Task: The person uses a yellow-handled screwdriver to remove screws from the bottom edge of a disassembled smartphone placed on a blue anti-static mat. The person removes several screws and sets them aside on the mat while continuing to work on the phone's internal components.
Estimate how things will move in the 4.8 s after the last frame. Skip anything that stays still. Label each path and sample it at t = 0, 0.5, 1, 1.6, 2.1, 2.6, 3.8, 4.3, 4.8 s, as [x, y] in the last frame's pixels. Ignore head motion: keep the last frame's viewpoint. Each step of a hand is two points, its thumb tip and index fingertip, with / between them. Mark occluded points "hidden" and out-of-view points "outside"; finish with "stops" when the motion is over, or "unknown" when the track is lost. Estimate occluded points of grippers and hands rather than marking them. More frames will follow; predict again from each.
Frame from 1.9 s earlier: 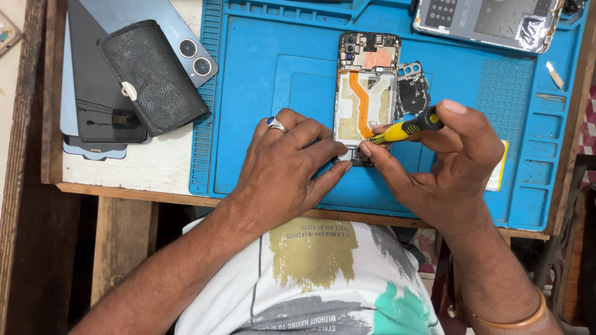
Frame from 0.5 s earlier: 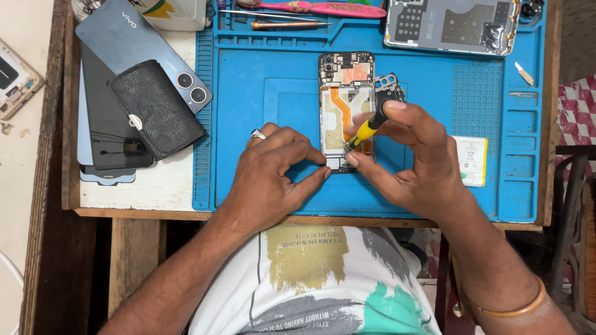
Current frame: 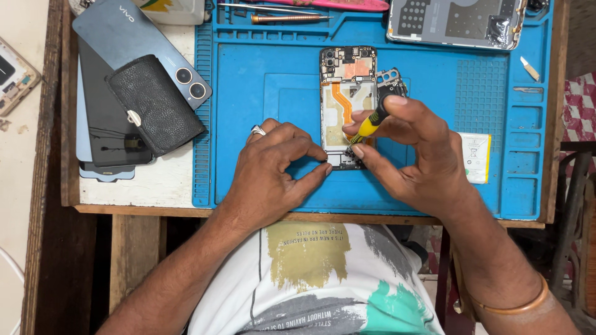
yellow and black screwdriver: [369, 127] [362, 131] [359, 137] [361, 120] [358, 125] [359, 135] [349, 142] [368, 125] [360, 132]
right hand: [359, 149]/[392, 107] [348, 151]/[382, 104] [345, 150]/[375, 113] [341, 148]/[386, 96] [337, 141]/[382, 98] [342, 146]/[386, 114] [336, 150]/[369, 122] [365, 142]/[398, 99] [359, 150]/[386, 111]

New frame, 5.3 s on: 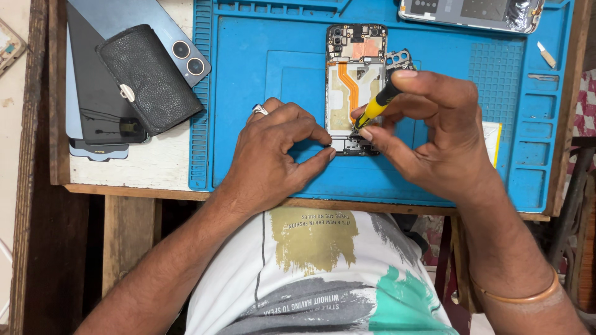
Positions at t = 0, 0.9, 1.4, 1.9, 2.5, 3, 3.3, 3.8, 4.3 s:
yellow and black screwdriver: [374, 108] [365, 119] [489, 39] [444, 58] [430, 63] [349, 97] [346, 97] [394, 73] [387, 74]
left hand: [330, 157]/[322, 144] [330, 156]/[324, 143] [321, 133]/[321, 121] [323, 134]/[324, 118] [315, 133]/[309, 111] [282, 105]/[276, 92] [276, 96]/[276, 86] [312, 142]/[308, 113] [308, 138]/[304, 129]
right hand: [367, 129]/[405, 77] [349, 123]/[377, 109] [448, 70]/[560, 24] [416, 89]/[512, 19] [401, 91]/[480, 38] [336, 112]/[375, 71] [333, 114]/[377, 75] [373, 99]/[428, 37] [369, 96]/[432, 39]

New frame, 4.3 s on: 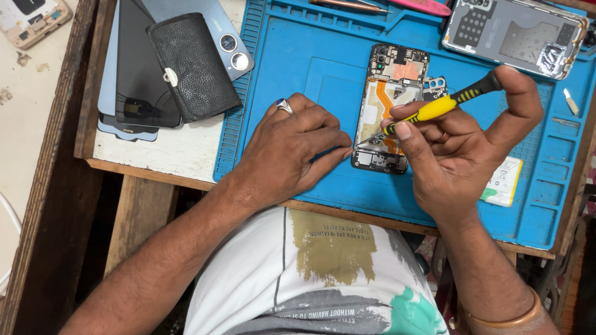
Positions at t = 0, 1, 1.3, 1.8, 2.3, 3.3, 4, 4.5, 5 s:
yellow and black screwdriver: [435, 109] [436, 116] [431, 123] [430, 124] [433, 137] [428, 138] [458, 109] [441, 112] [452, 106]
left hand: [346, 156]/[343, 147] [347, 161]/[345, 152] [350, 160]/[348, 151] [351, 163]/[348, 152] [352, 159]/[347, 149] [351, 160]/[347, 150] [354, 177]/[356, 160] [346, 181]/[351, 162] [348, 164]/[353, 156]
right hand: [410, 126]/[489, 85] [406, 128]/[452, 88] [404, 136]/[414, 118] [400, 138]/[417, 116] [397, 144]/[498, 121] [390, 148]/[490, 116] [432, 127]/[468, 92] [417, 127]/[489, 82] [425, 126]/[510, 80]

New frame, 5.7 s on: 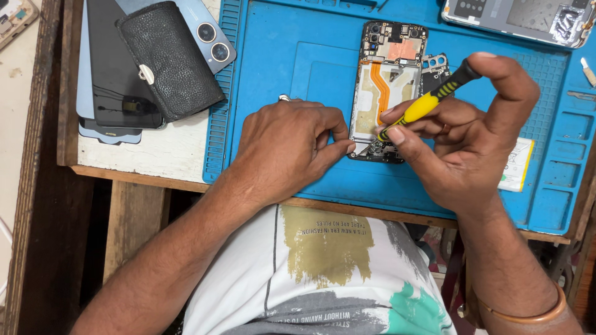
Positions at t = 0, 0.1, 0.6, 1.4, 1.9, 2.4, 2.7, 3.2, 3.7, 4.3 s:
yellow and black screwdriver: [420, 108] [414, 110] [409, 108] [404, 115] [391, 141] [384, 145] [384, 143] [382, 144] [381, 145] [381, 140]
right hand: [398, 125]/[474, 63] [394, 127]/[468, 68] [390, 122]/[457, 66] [386, 131]/[456, 76] [377, 154]/[431, 111] [366, 159]/[411, 122] [368, 158]/[406, 114] [360, 156]/[409, 120] [362, 159]/[397, 123] [373, 162]/[406, 121]

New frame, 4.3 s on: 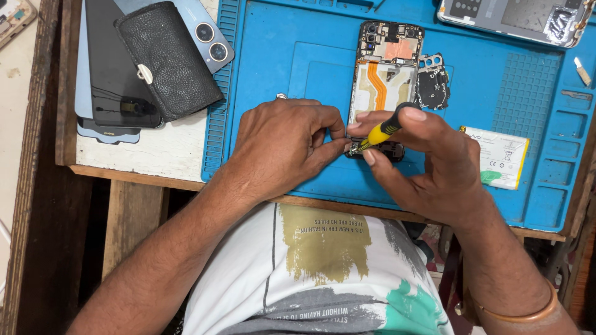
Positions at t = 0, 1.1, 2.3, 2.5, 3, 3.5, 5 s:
yellow and black screwdriver: [378, 135] [377, 137] [388, 131] [382, 139] [393, 128] [378, 139] [378, 138]
right hand: [371, 158]/[403, 114] [365, 157]/[397, 111] [364, 160]/[412, 112] [355, 151]/[401, 109] [378, 145]/[433, 101] [371, 162]/[398, 115] [356, 160]/[401, 117]

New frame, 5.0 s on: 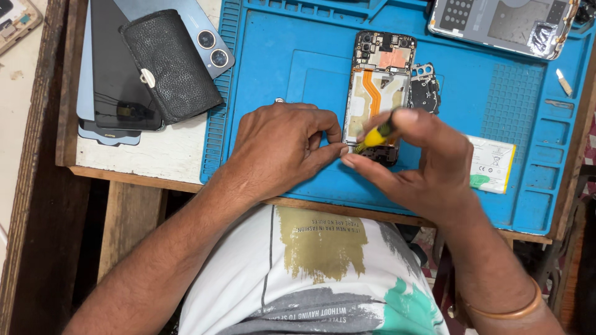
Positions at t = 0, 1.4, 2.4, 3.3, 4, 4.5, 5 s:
yellow and black screwdriver: [374, 138] [381, 135] [547, 68] [525, 73] [388, 105] [432, 79] [415, 90]
left hand: [341, 151]/[329, 144] [341, 153]/[326, 145] [342, 153]/[332, 144] [343, 169]/[338, 162] [307, 145]/[303, 138] [336, 167]/[340, 137] [346, 167]/[344, 157]
right hand: [353, 160]/[397, 116] [363, 155]/[415, 112] [504, 89]/outside [487, 94]/outside [374, 122]/[432, 84] [416, 101]/[486, 31] [401, 113]/[465, 46]

